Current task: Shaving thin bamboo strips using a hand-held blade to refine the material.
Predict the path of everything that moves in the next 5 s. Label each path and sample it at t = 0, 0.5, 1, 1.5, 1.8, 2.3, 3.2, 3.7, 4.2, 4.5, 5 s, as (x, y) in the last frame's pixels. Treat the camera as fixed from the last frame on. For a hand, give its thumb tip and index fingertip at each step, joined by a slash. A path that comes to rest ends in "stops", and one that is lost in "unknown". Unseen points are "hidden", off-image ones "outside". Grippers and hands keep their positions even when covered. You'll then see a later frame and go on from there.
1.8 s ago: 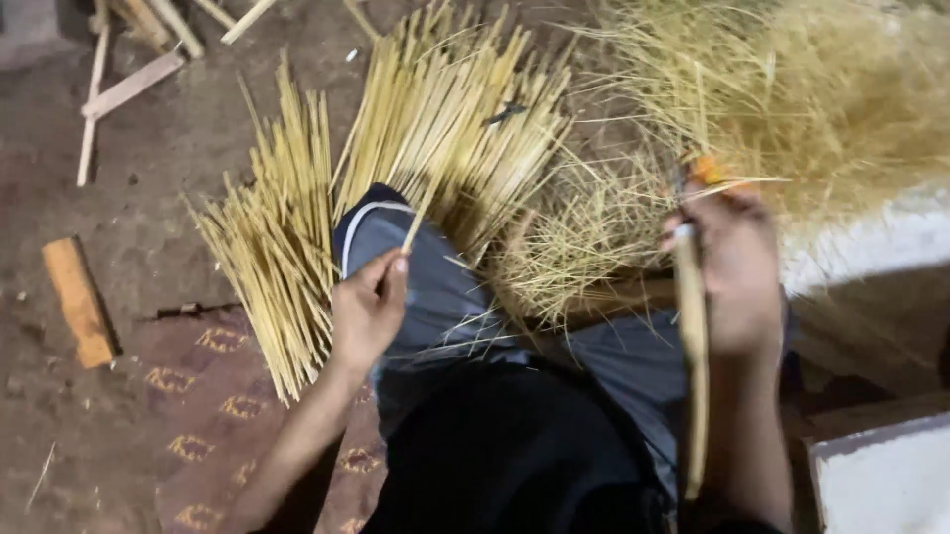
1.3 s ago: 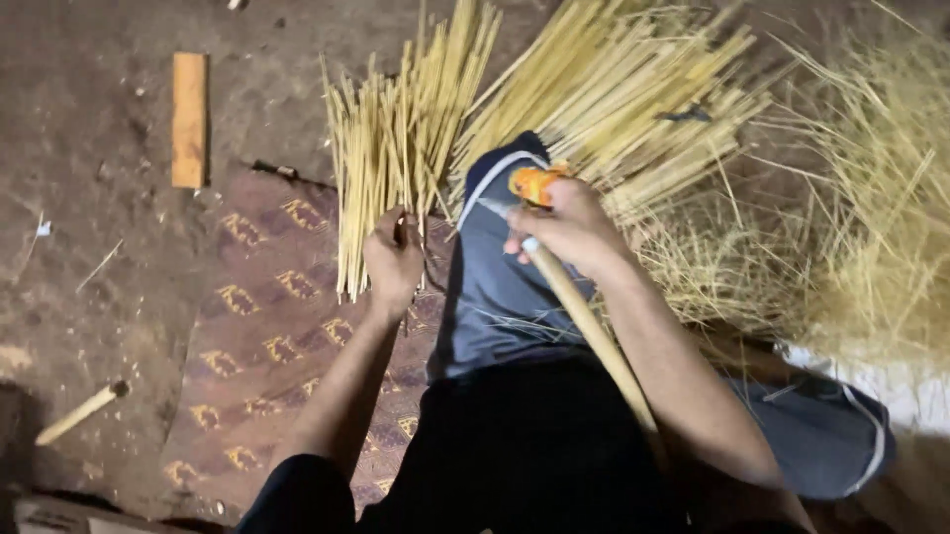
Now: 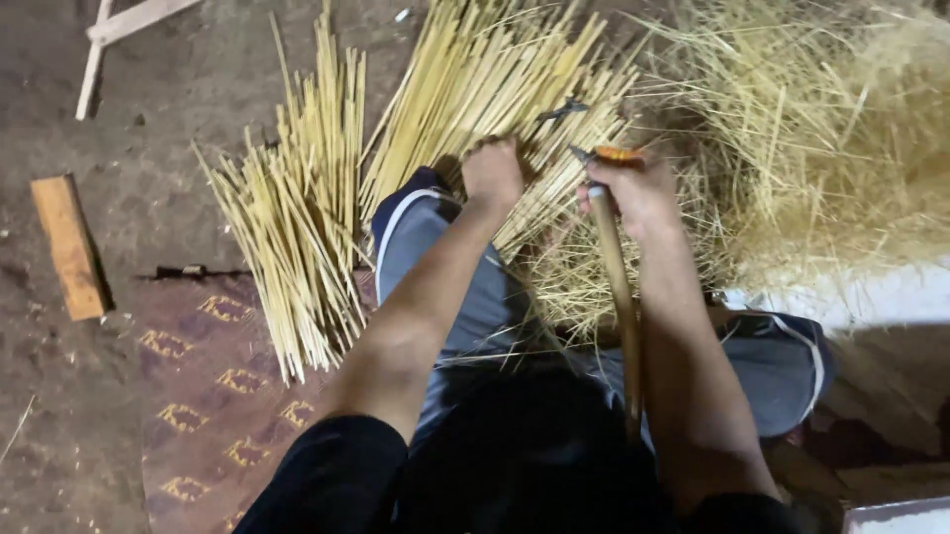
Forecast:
knife with long wooden handle: (616, 279) (664, 313) (736, 403) (706, 429) (883, 419) (810, 393) (722, 440) (715, 450) (707, 445) (850, 414) (698, 430)
thin bamboo strip: hidden (582, 112) (641, 223) (782, 270) (650, 272) (696, 280) (771, 255) (762, 287) (729, 288) (666, 301) (563, 282)
left hand: (505, 160)/(508, 159) (567, 139)/(571, 132) (672, 224)/(694, 221) (612, 303)/(624, 302) (533, 303)/(548, 296) (541, 323)/(557, 324) (584, 345)/(600, 350) (582, 356)/(590, 373) (551, 347)/(566, 343) (505, 344)/(524, 339) (646, 287)/(654, 275)
right hand: (589, 161)/(594, 165) (676, 176)/(674, 186) (777, 262)/(769, 271) (692, 311)/(696, 298) outside (846, 269)/(849, 259) (712, 309)/(708, 298) (689, 344)/(674, 321) (696, 332)/(684, 314) (906, 300)/(898, 285) (706, 305)/(699, 291)

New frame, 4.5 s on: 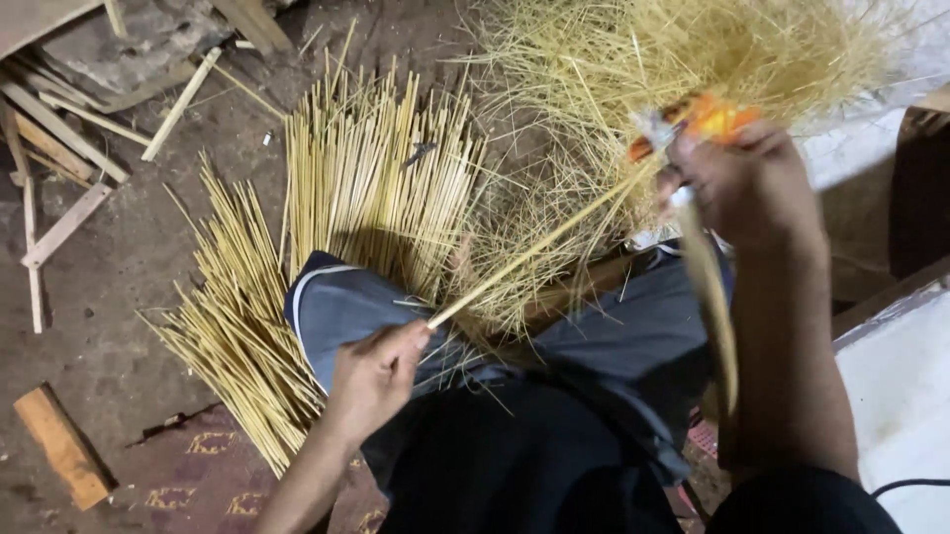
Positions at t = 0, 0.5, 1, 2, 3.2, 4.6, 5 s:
knife with long wooden handle: (704, 267) (595, 337) (624, 327) (722, 257) (636, 318) (601, 348) (704, 295)
thin bamboo strip: (542, 243) (427, 261) (583, 192) (525, 240) (568, 215) (605, 206) (536, 219)
left hand: (422, 337)/(435, 325) (495, 236)/(496, 224) (465, 293)/(473, 286) (427, 323)/(441, 322) (443, 315)/(452, 305) (470, 291)/(479, 282) (422, 290)/(434, 286)
right hand: (692, 153)/(681, 145) (554, 230)/(543, 221) (568, 217)/(564, 215) (702, 129)/(697, 121) (585, 219)/(577, 204) (545, 251)/(540, 244) (703, 190)/(707, 161)

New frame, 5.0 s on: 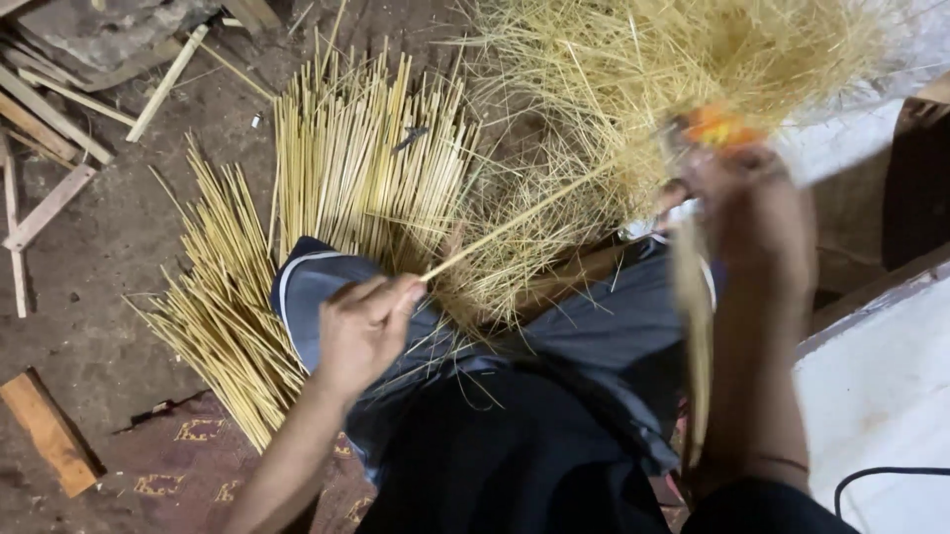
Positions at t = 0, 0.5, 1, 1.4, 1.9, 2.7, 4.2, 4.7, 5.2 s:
knife with long wooden handle: (693, 289) (580, 340) (607, 322) (642, 274) (431, 311) (405, 295) (578, 347) (717, 257) (680, 263)
thin bamboo strip: (527, 214) (502, 247) (486, 252) (434, 248) (253, 360) (237, 313) hidden hidden hidden
thin bamboo strip: hidden hidden hidden hidden hidden hidden (580, 171) (510, 215) (547, 229)
left hand: (412, 285)/(424, 281) (460, 273)/(474, 266) (454, 281)/(460, 271) (411, 284)/(418, 276) (276, 356)/(273, 350) (268, 336)/(261, 329) (482, 280)/(489, 272) (425, 310)/(438, 300) (432, 320)/(446, 315)
right hand: (693, 183)/(697, 154) (522, 243)/(516, 234) (559, 208)/(556, 200) (620, 145)/(615, 146) (322, 272)/(339, 266) (294, 252)/(309, 252) (512, 258)/(506, 254) (694, 142)/(684, 147) (653, 174)/(650, 167)

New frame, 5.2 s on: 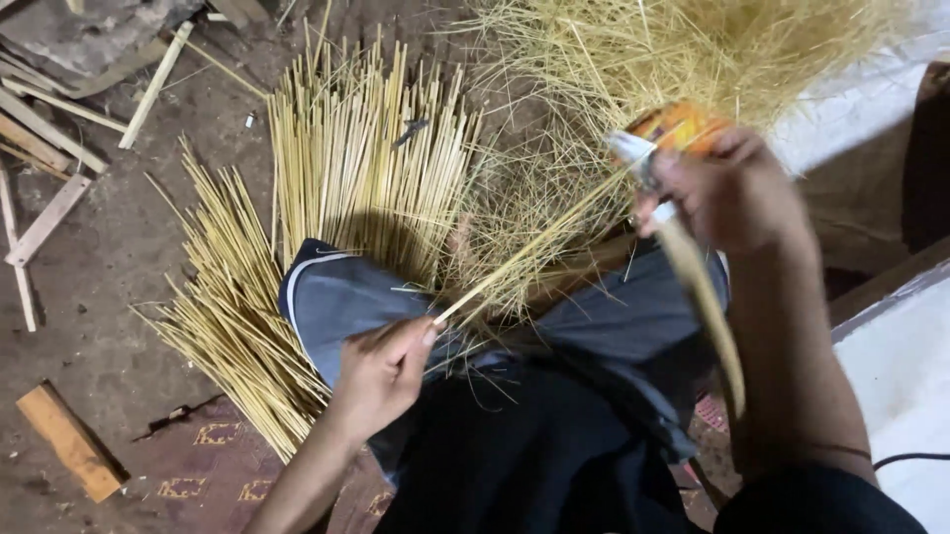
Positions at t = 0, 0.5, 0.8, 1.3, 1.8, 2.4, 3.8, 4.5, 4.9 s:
knife with long wooden handle: (690, 267) (667, 302) (624, 345) (682, 288) (669, 296) (682, 266) (703, 284) (606, 345) (605, 341)
thin bamboo strip: (549, 230) (600, 185) (610, 176) (580, 215) (560, 226) (539, 221) (531, 231) (528, 237) (544, 226)
left hand: (432, 328)/(446, 323) (470, 313)/(483, 310) (479, 310)/(498, 314) (445, 329)/(458, 323) (427, 330)/(438, 321) (415, 323)/(423, 315) (427, 297)/(435, 285) (451, 283)/(458, 274) (459, 275)/(466, 268)
right hand: (660, 172)/(656, 164) (602, 204)/(591, 190) (557, 263)/(538, 245) (634, 187)/(624, 193) (626, 196)/(621, 188) (641, 146)/(643, 153) (688, 154)/(680, 169) (565, 232)/(551, 201) (550, 232)/(551, 226)

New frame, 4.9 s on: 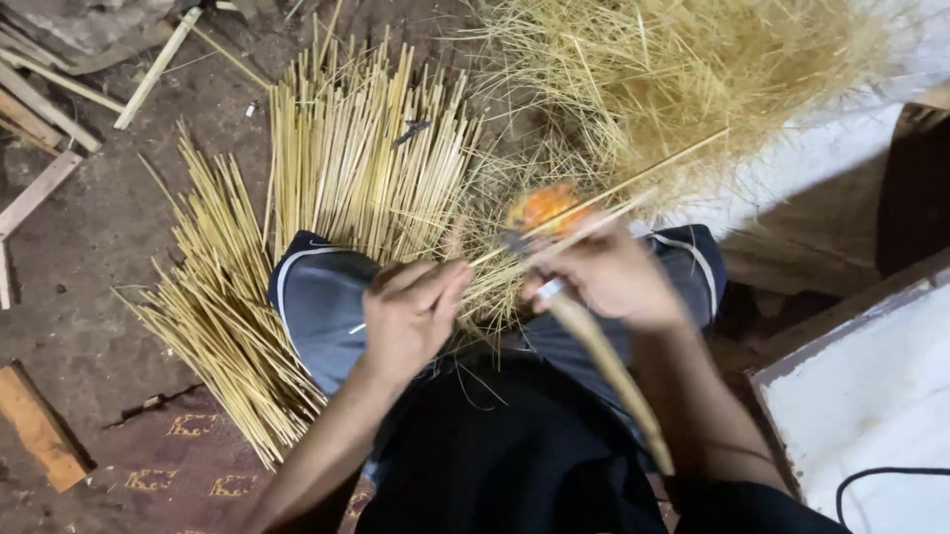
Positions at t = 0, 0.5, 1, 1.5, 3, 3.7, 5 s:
knife with long wooden handle: (597, 344) (612, 336) (666, 311) (676, 308) (618, 329) (659, 325) (740, 277)
thin bamboo strip: (540, 230) (513, 240) (506, 247) (517, 236) (489, 258) (610, 201) (507, 230)
left hand: (455, 275)/(462, 268) (437, 285)/(441, 277) (437, 287)/(433, 278) (432, 291)/(440, 288) (532, 269)/(542, 254) (452, 293)/(459, 284) (426, 303)/(435, 300)
right hand: (547, 236)/(549, 230) (575, 227)/(573, 227) (651, 187)/(653, 181) (634, 186)/(622, 173) (583, 216)/(576, 219) (610, 217)/(600, 206) (730, 152)/(731, 147)

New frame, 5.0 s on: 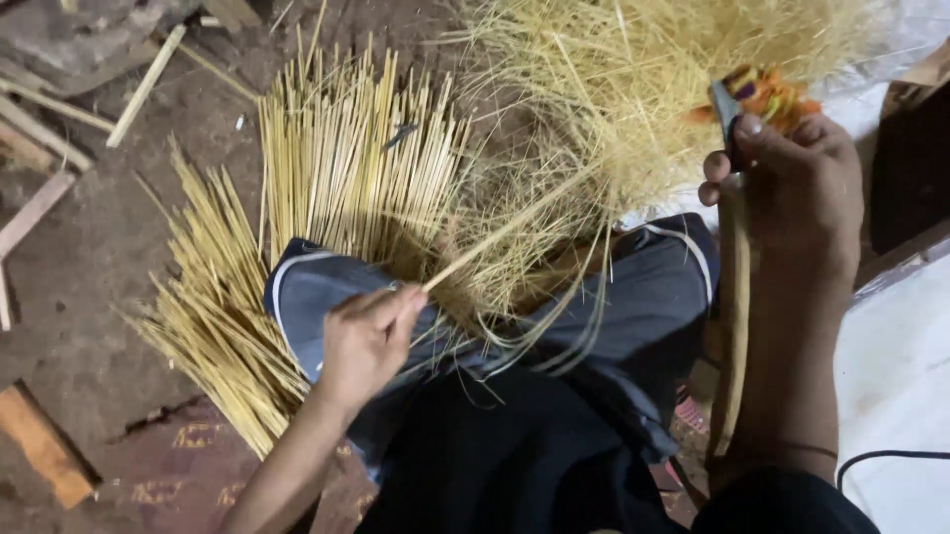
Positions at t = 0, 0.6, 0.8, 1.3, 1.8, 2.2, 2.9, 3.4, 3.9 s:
knife with long wooden handle: (736, 267) (729, 274) (677, 313) (439, 323) (380, 355) (411, 301) (595, 309) (623, 313) (627, 314)
thin bamboo strip: (505, 230) (521, 236) (451, 217) (248, 263) (231, 353) hidden hidden hidden hidden
clump of bamboo shavings: (512, 249) (512, 249) (512, 249) (512, 249) (512, 249) (512, 249) (510, 236) (534, 196) (532, 188)
left hand: (426, 305)/(435, 301) (416, 306)/(421, 292) (398, 308)/(403, 295) (295, 353)/(297, 346) (288, 394)/(292, 399) (255, 345)/(247, 336) (462, 232)/(466, 239) (535, 233)/(528, 208) (451, 204)/(443, 204)
right hand: (721, 144)/(722, 138) (708, 142)/(705, 135) (636, 172)/(646, 176) (329, 278)/(345, 274) (256, 350)/(268, 344) (297, 236)/(311, 234) (553, 192)/(556, 199) (601, 186)/(600, 195) (594, 190)/(591, 211)

